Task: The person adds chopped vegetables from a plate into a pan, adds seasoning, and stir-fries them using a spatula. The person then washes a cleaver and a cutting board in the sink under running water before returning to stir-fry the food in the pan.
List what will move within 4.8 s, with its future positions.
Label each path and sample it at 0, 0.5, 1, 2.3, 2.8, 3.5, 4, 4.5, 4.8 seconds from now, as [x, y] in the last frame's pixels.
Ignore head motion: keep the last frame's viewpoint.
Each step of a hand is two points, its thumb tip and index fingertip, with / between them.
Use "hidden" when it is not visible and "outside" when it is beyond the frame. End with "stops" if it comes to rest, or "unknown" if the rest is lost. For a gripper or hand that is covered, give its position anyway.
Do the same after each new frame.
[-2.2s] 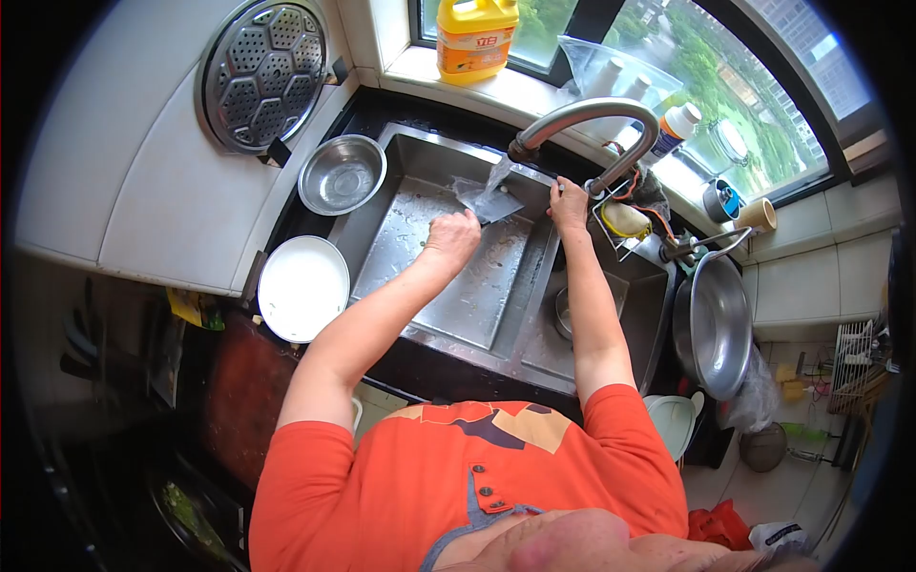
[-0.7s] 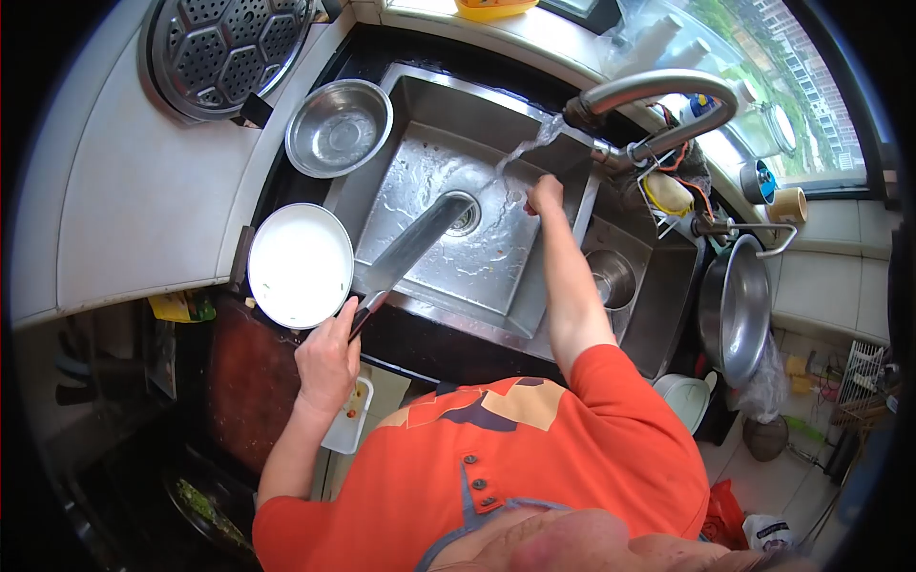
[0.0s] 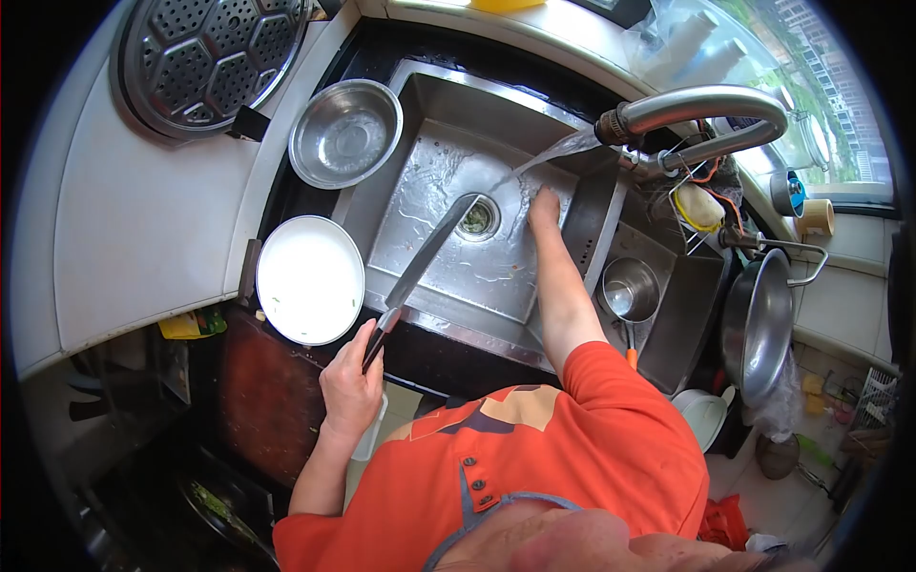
steel cleaver with black handle: [422, 265] [422, 264] [430, 271] [274, 430] [444, 269] [510, 153] [488, 180] [462, 212] [437, 242]
metal faucet handle: [633, 160] [633, 160] [633, 160] [633, 160] [633, 160] [633, 160] [648, 139] hidden hidden
left hand: [377, 350]/[370, 321] [378, 346]/[372, 318] [397, 370]/[389, 349] [306, 534]/[312, 528] [389, 419]/[384, 403] [508, 222]/[514, 233] [476, 270]/[467, 264] [497, 371]/[484, 347] [357, 506]/[294, 491]
right hand: [541, 192]/[542, 190] [533, 194]/[537, 188] [508, 208]/[508, 217] [260, 569]/[252, 566] [492, 428]/[487, 413] [582, 157]/[577, 156] [636, 153]/[636, 148] [503, 318]/[503, 315] [397, 379]/[415, 346]

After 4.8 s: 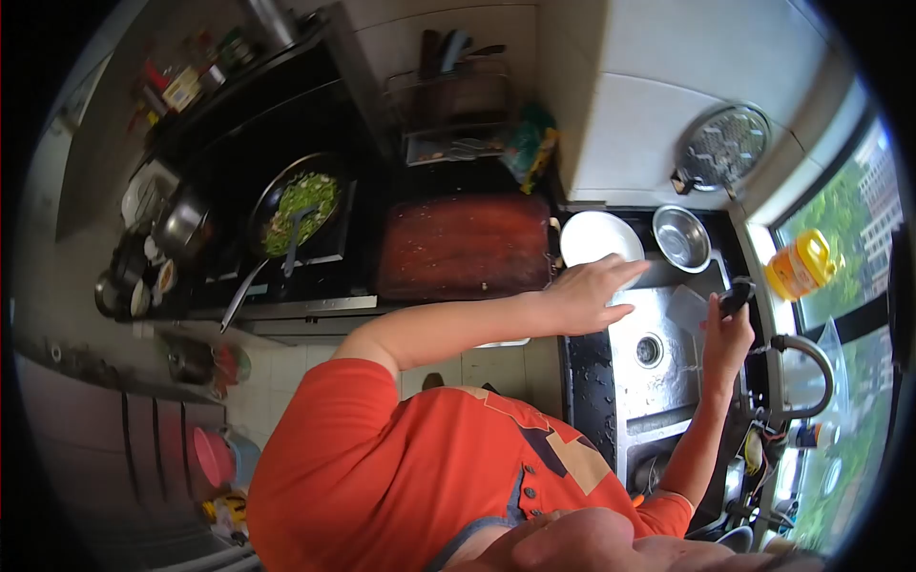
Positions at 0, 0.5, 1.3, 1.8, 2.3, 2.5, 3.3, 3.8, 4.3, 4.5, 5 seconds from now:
steel cleaver with black handle: [704, 307] [506, 75] [456, 39] [456, 34] [464, 86] [471, 94] stops
red-brown wooden cutting board: [465, 247] [465, 247] [468, 247] [473, 251] [474, 251] [474, 254] [475, 263] [474, 263] [460, 278] [458, 286] [465, 295]
left hand: [627, 309]/[644, 262] [372, 241]/[376, 222] [374, 273]/[373, 259] [380, 284]/[374, 269] [383, 289]/[372, 269] [384, 293]/[375, 275] [387, 293]/[376, 273] [386, 273]/[377, 274] [357, 284]/[357, 288] [351, 288]/[352, 294] [366, 310]/[384, 318]
right hand: [714, 298]/[720, 301] [480, 50]/[491, 48] [440, 10]/[452, 14] [444, 4]/[457, 8] [448, 54]/[458, 55] [452, 61]/[462, 55] [557, 278]/[562, 286] [552, 275]/[556, 280] [535, 298]/[539, 300] [529, 309]/[537, 312] [540, 281]/[543, 297]

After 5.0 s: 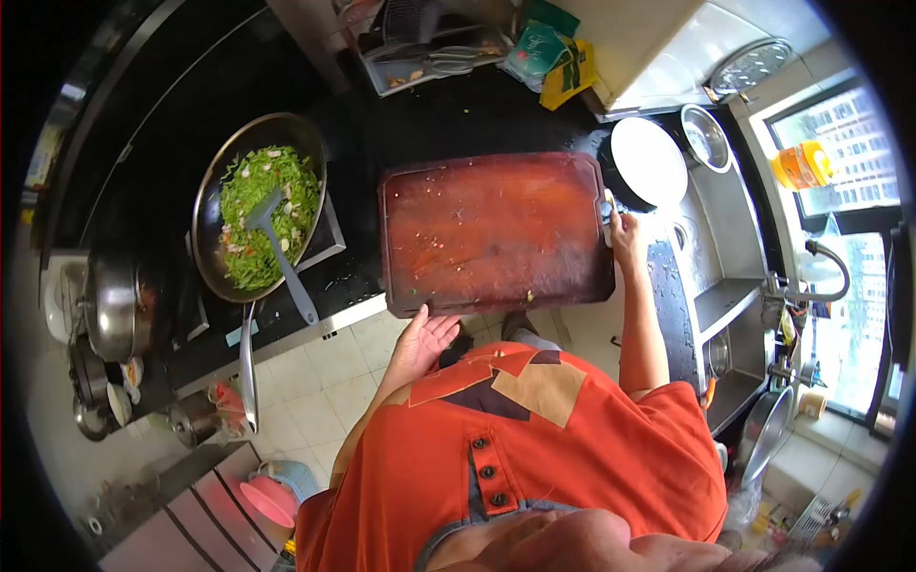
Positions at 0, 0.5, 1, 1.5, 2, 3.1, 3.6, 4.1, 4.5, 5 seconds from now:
red-brown wooden cutting board: [495, 233] [579, 288] [746, 336] [743, 274] [770, 267] [766, 255] [778, 254] [753, 255] [759, 248] [751, 232]
left hand: [421, 306]/[441, 304] [474, 321]/[489, 310] [701, 272]/[700, 271] [691, 205]/[699, 222] [755, 251]/[750, 253] [765, 240]/[763, 239] [784, 231]/[777, 233] [751, 228]/[747, 225] [756, 226]/[755, 221] [750, 208]/[748, 201]
right hand: [610, 210]/[611, 224] [678, 294]/[667, 304] [781, 392]/[774, 387] [780, 312]/[776, 311] [775, 283]/[771, 274] [770, 271]/[771, 269] [773, 279]/[773, 276] [750, 313]/[745, 313] [726, 301]/[723, 305] [773, 278]/[778, 273]

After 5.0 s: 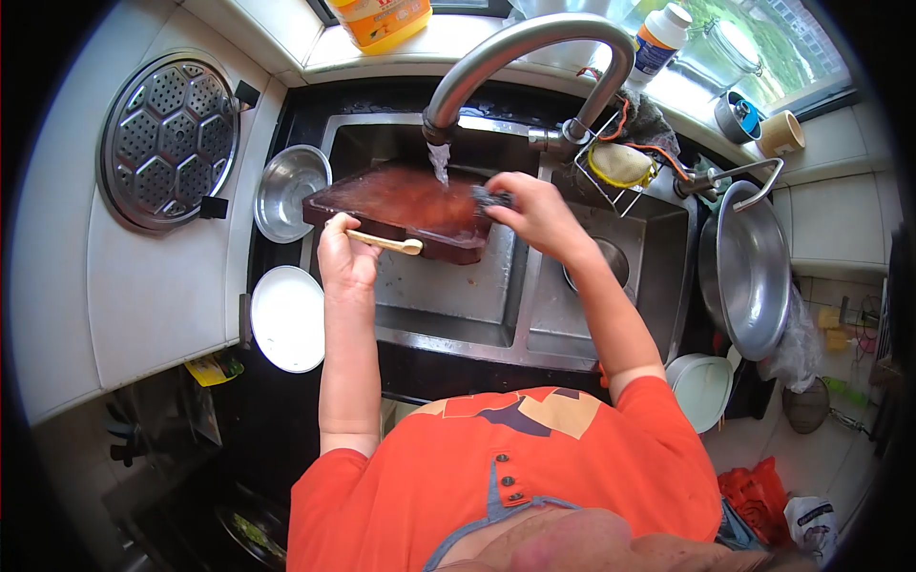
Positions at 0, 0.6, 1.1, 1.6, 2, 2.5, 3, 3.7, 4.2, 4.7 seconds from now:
red-brown wooden cutting board: [405, 209] [393, 224] [395, 226] [394, 231] [407, 253] [422, 276] [433, 245] [427, 240] stops
steel wool scrubber: [490, 199] [435, 187] [473, 223] [431, 268] [478, 233] [436, 184] [450, 178] [416, 142] [397, 151] [390, 166]
left hand: [353, 219]/[354, 198] [351, 241]/[342, 232] [347, 242]/[338, 229] [348, 248]/[338, 245] [369, 264]/[351, 248] [372, 251]/[377, 227] [382, 204]/[391, 192] [360, 154]/[388, 175] [361, 150]/[382, 168] [370, 154]/[378, 176]
right hand: [492, 209]/[493, 189] [427, 185]/[427, 183] [474, 221]/[470, 214] [443, 270]/[433, 259] [481, 239]/[484, 231] [443, 193]/[444, 186] [460, 171]/[466, 165] [414, 153]/[420, 146] [394, 152]/[403, 161] [392, 174]/[401, 177]

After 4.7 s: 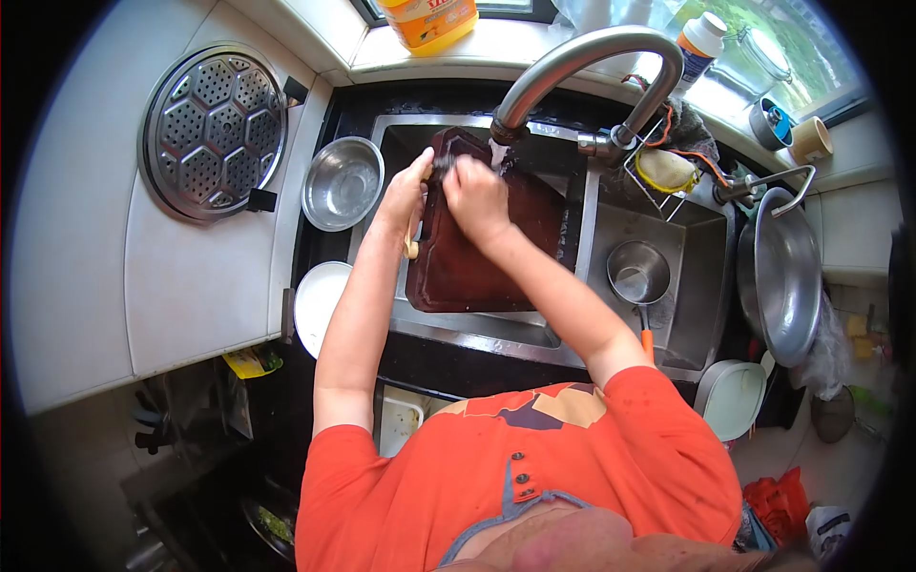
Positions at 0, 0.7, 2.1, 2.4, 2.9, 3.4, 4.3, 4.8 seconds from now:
red-brown wooden cutting board: [481, 233] [443, 293] [588, 243] [537, 199] [438, 186] [402, 237] [431, 421] [312, 409]
steel wool scrubber: [444, 166] [556, 214] stops
left hand: [427, 152]/[434, 175] [383, 296]/[374, 286] [443, 133]/[467, 163] [386, 77]/[405, 110] [293, 98]/[295, 139] [259, 223]/[269, 195] [393, 438]/[343, 356] [256, 546]/[187, 538]
right hand: [449, 173]/[458, 176] [522, 257]/[529, 244] [675, 313]/[697, 305] [623, 286]/[640, 270] [560, 222]/[560, 208] [499, 198]/[493, 212] [507, 243]/[527, 214] [451, 246]/[465, 199]

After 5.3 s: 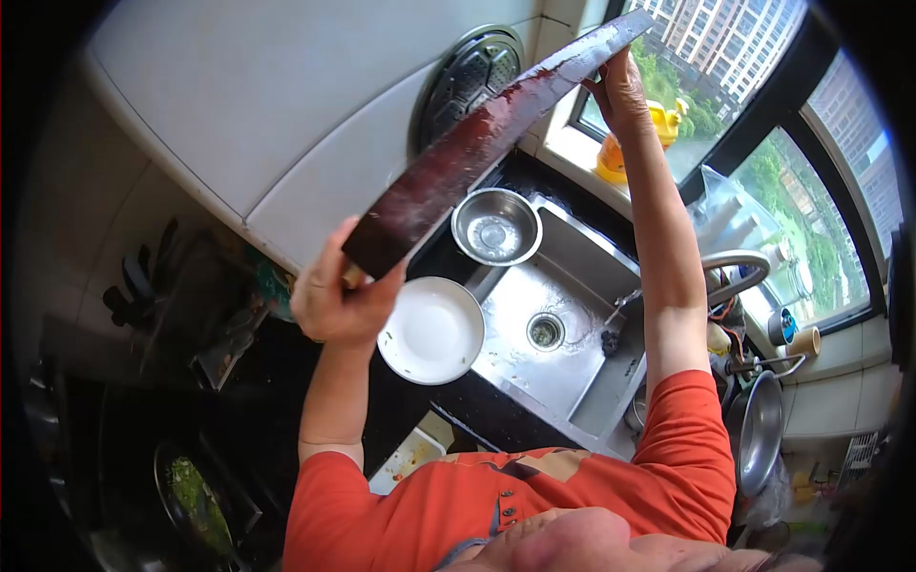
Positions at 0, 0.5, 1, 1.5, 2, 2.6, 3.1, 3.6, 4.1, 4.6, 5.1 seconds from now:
red-brown wooden cutting board: [479, 140] [446, 124] [423, 171] [438, 146] stops
white plate: [429, 330] [429, 330] [429, 330] [420, 333] [364, 401] [320, 409] stops
small stainless steel bowl: [497, 226] [497, 226] [497, 226] [496, 231] [448, 350] [401, 379] [390, 391] stops
gray spatula: hidden hidden hidden hidden [220, 536] [220, 536] [220, 536] [200, 540] [189, 536] [179, 497] [169, 516]
left hand: [402, 244]/[346, 221] [402, 206]/[367, 184] [346, 286]/[323, 259] [405, 367]/[404, 363] [359, 438]/[360, 430] [350, 564]/[356, 558] outside outside outside outside outside
right hand: [626, 41]/[593, 37] [561, 58]/[541, 55] [496, 94]/[512, 73] [521, 245]/[521, 239] [484, 348]/[485, 344] [460, 388]/[463, 396] outside [222, 565]/[216, 556] [214, 558]/[210, 552] [191, 517]/[198, 515] [181, 540]/[183, 535]

